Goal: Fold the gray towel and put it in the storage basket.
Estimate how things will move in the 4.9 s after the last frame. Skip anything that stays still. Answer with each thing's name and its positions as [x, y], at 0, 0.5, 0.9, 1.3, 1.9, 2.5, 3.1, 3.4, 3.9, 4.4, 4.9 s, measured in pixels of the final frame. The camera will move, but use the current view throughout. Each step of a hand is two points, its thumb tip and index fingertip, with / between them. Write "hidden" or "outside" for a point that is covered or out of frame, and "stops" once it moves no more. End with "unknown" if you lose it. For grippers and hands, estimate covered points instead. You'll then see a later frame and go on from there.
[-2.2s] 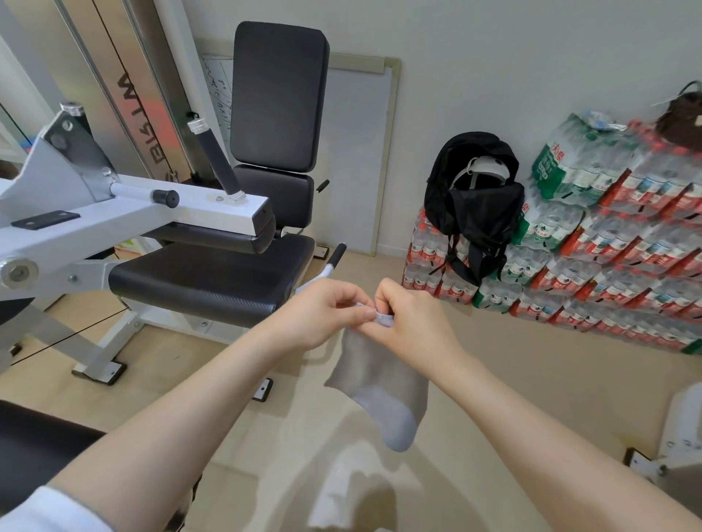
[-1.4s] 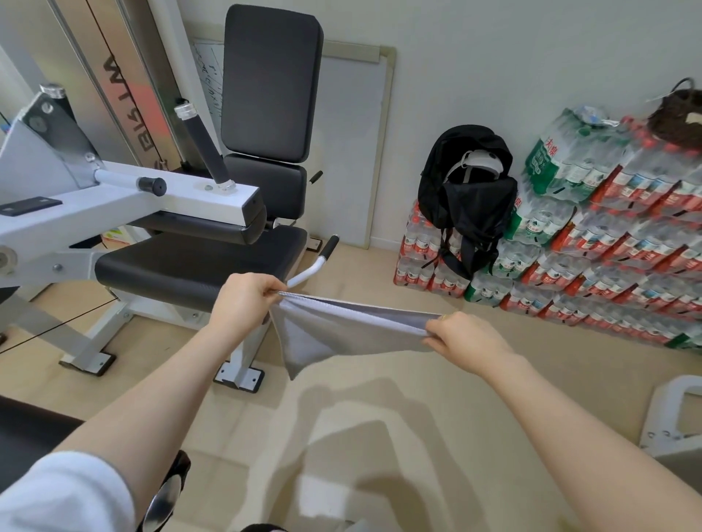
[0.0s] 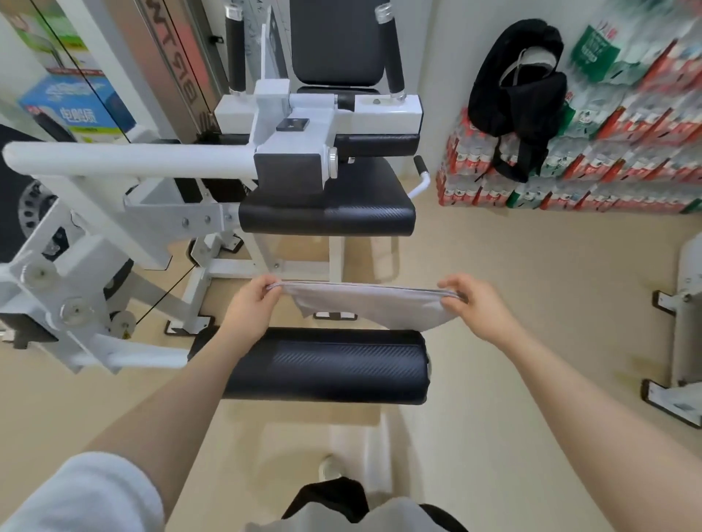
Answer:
gray towel: [367, 303] [361, 384] [361, 367] [360, 358] [354, 354] [361, 351] [359, 341] [316, 343] [320, 351] stops
left hand: [281, 283]/[286, 288] [277, 414]/[278, 424] [292, 362]/[295, 370] [291, 326]/[296, 334] [289, 321]/[287, 317] [341, 372]/[344, 331] [362, 362]/[369, 312] [286, 300]/[308, 324] [309, 317]/[310, 319] [310, 336]/[313, 332] [304, 351]/[314, 345]
right hand: [444, 299]/[438, 290] [443, 425]/[437, 426] [439, 381]/[429, 381] [433, 321]/[422, 323] [410, 305]/[423, 291] [425, 344]/[429, 362] [372, 328]/[372, 307] [289, 353]/[302, 322] [344, 344]/[344, 320] [339, 346]/[350, 336] [320, 350]/[330, 333]

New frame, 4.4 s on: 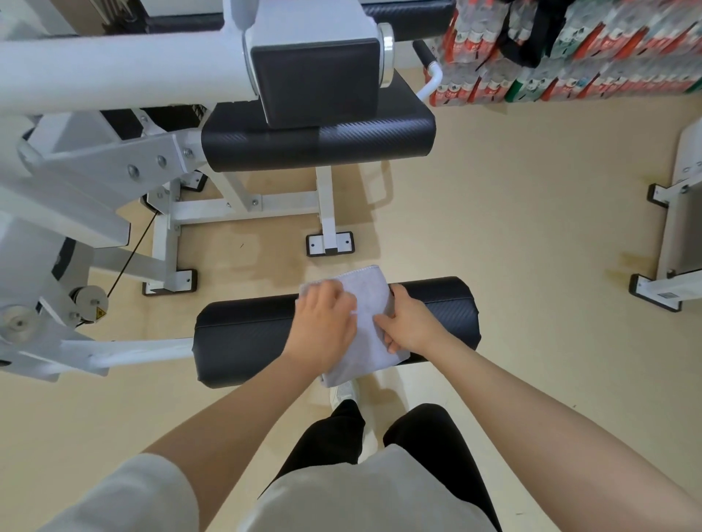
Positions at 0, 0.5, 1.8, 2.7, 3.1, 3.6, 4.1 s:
gray towel: [358, 325] [351, 323] [362, 317] outside outside outside outside
left hand: [345, 311]/[346, 304] [337, 326]/[345, 314] [349, 278]/[353, 284] outside/[701, 180] outside outside outside
right hand: [378, 314]/[385, 297] [360, 325]/[364, 300] [388, 296]/[380, 290] outside outside outside outside

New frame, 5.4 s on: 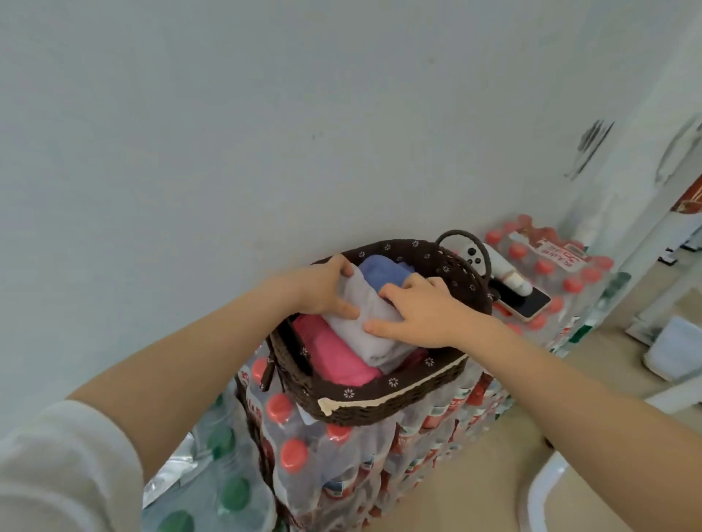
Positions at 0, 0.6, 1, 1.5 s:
left hand: [358, 314]/[348, 270] [412, 335]/[347, 272] [416, 342]/[363, 282] [401, 313]/[354, 268]
right hand: [362, 323]/[383, 305] [387, 300]/[370, 278] [386, 304]/[373, 271] [403, 285]/[387, 274]

